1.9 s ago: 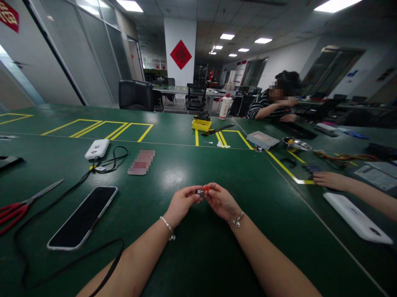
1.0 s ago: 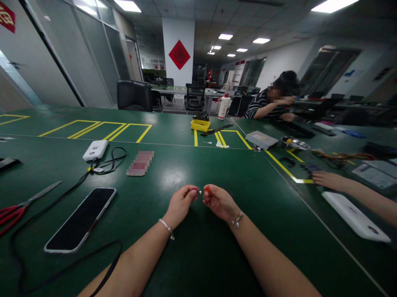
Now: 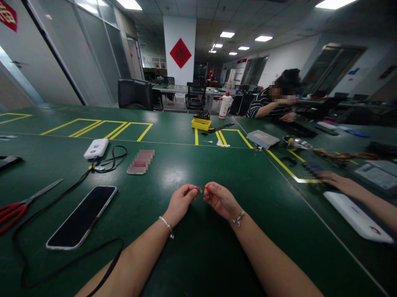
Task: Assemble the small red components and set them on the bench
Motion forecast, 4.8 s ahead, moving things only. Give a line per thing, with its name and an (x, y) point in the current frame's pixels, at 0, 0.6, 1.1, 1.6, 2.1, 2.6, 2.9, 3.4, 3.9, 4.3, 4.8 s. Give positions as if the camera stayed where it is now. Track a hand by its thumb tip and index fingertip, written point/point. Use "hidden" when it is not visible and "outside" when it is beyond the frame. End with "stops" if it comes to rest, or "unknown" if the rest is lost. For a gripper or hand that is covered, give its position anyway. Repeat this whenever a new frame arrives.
small red plastic cap: (206, 191) (201, 190) (196, 188) (200, 189) (202, 190) (202, 190) (215, 179) (270, 190) (273, 193) stops
small black and silver switch: (199, 191) (196, 190) (194, 189) (198, 191) (200, 192) (200, 192) (215, 181) (247, 186) (274, 190) (274, 190) hidden
left hand: (198, 191)/(198, 193) (197, 190)/(196, 197) (194, 187)/(195, 194) (196, 189)/(197, 195) (198, 193)/(200, 196) (199, 193)/(200, 197) (197, 191)/(201, 197) (194, 189)/(198, 195) (198, 191)/(198, 179) (205, 203)/(205, 189) (200, 195)/(203, 187)
right hand: (209, 187)/(207, 188) (202, 193)/(201, 189) (198, 194)/(196, 184) (197, 197)/(197, 185) (201, 196)/(198, 187) (201, 197)/(199, 188) (219, 185)/(217, 177) (269, 190)/(273, 190) (207, 192)/(209, 175) (192, 211)/(189, 191) (273, 194)/(269, 185)

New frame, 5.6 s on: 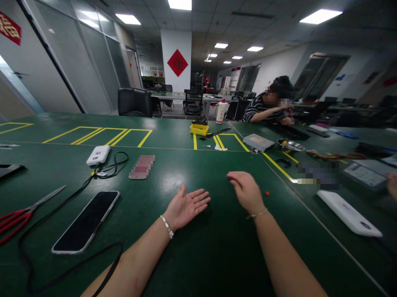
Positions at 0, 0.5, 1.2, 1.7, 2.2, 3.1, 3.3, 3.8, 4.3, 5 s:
small red plastic cap: (267, 193) (267, 193) (231, 195) (204, 197) (203, 191) (204, 190) (203, 190) (206, 186) (206, 187) (200, 191)
small black and silver switch: hidden (191, 201) (190, 198) (188, 196) (189, 192) (192, 191) (192, 190) (198, 192) stops
left hand: (187, 184)/(204, 191) (185, 185)/(204, 188) (184, 184)/(199, 184) (189, 193)/(194, 183) (192, 200)/(193, 185) (198, 196)/(196, 185) (198, 196)/(194, 187) (199, 197)/(200, 189) (197, 197)/(199, 191) (197, 196)/(197, 192)
right hand: (235, 183)/(229, 178) (232, 184)/(233, 171) (233, 184)/(233, 183) (207, 191)/(202, 188) (205, 194)/(202, 190) (205, 193)/(204, 188) (204, 192)/(204, 188) (207, 188)/(207, 185) (206, 191)/(208, 186) (202, 195)/(202, 190)

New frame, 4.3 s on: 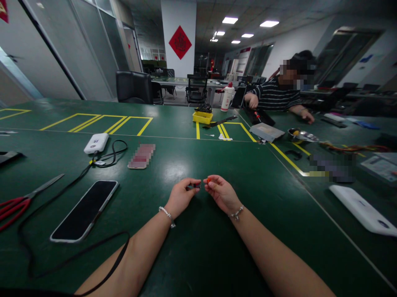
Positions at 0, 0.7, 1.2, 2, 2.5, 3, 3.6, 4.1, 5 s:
small red plastic cap: (208, 180) (203, 184) (201, 185) (197, 182) (198, 185) (207, 182) (242, 183) (272, 184) (272, 184)
small black and silver switch: (195, 186) (198, 185) (198, 185) (194, 183) (194, 186) (206, 180) (242, 181) (273, 181) hidden
left hand: (199, 190)/(201, 183) (198, 188)/(199, 184) (198, 187)/(198, 184) (195, 185)/(195, 181) (196, 188)/(196, 186) (203, 192)/(202, 179) (195, 192)/(194, 179) (194, 184)/(188, 170) (197, 190)/(199, 183)
right hand: (209, 184)/(210, 179) (204, 188)/(204, 182) (202, 187)/(200, 181) (199, 191)/(198, 179) (200, 194)/(197, 183) (212, 177)/(211, 175) (273, 179)/(270, 180) (212, 184)/(212, 169) (272, 182)/(272, 184)

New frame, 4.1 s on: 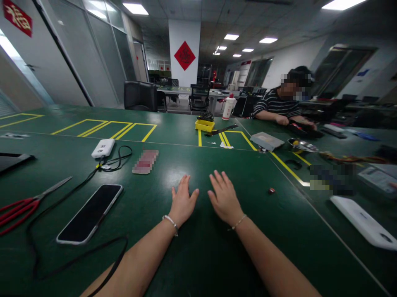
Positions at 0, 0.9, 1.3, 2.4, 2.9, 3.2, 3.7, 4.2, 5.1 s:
small red plastic cap: (271, 191) (271, 191) (271, 191) (271, 191) (247, 189) (236, 188) (208, 192) (206, 188) (210, 188)
small black and silver switch: (272, 190) hidden hidden (198, 195) (195, 190) (195, 190) (197, 188) (201, 190) (201, 190)
left hand: (196, 191)/(191, 177) (199, 196)/(201, 189) (199, 196)/(202, 191) (194, 185)/(204, 187) (194, 193)/(200, 184) (195, 191)/(198, 184) (197, 190)/(199, 185) (199, 193)/(199, 188) (200, 192)/(202, 189)
right hand: (214, 191)/(213, 176) (272, 191)/(273, 193) (270, 194)/(270, 195) (218, 186)/(216, 178) (264, 192)/(260, 191) (236, 186)/(234, 184) (211, 188)/(210, 189) stops

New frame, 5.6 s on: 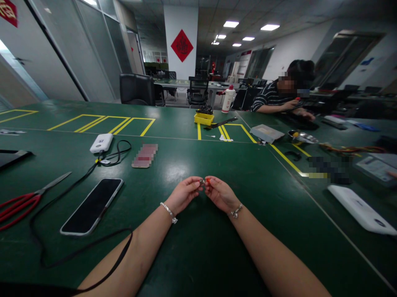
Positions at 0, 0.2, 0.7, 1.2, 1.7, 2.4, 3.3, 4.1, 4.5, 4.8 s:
small red plastic cap: (207, 181) (206, 182) (205, 182) (203, 180) (202, 182) (202, 181) hidden hidden (280, 185) (280, 185)
small black and silver switch: (202, 182) (201, 183) (201, 184) (199, 182) (199, 183) (199, 183) hidden hidden (281, 184) (281, 184)
right hand: (211, 180)/(208, 180) (209, 183)/(209, 179) (206, 184)/(206, 182) (204, 183)/(202, 179) (204, 186)/(201, 180) (204, 188)/(200, 180) (210, 177)/(209, 175) unknown

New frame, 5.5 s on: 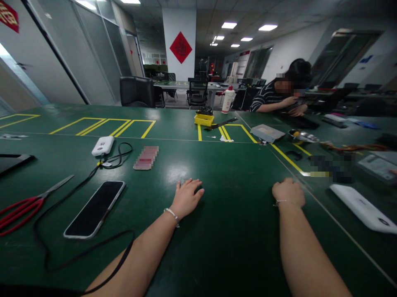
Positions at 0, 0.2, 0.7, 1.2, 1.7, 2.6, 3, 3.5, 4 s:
small red plastic cap: (282, 185) (282, 185) (282, 185) (282, 185) (261, 183) (219, 180) (216, 183) (212, 181) (211, 183)
left hand: (202, 190)/(203, 184) (202, 191)/(204, 185) (202, 190)/(204, 184) (202, 184)/(206, 184) (196, 181)/(203, 178) (203, 186)/(201, 177) (206, 189)/(203, 181) stops
right hand: (278, 183)/(286, 183) (282, 185)/(283, 184) (272, 175)/(271, 174) (199, 192)/(200, 181) (273, 177)/(277, 169) (221, 180)/(221, 178) (218, 178)/(215, 180) (214, 183)/(213, 180) (214, 181)/(210, 184)

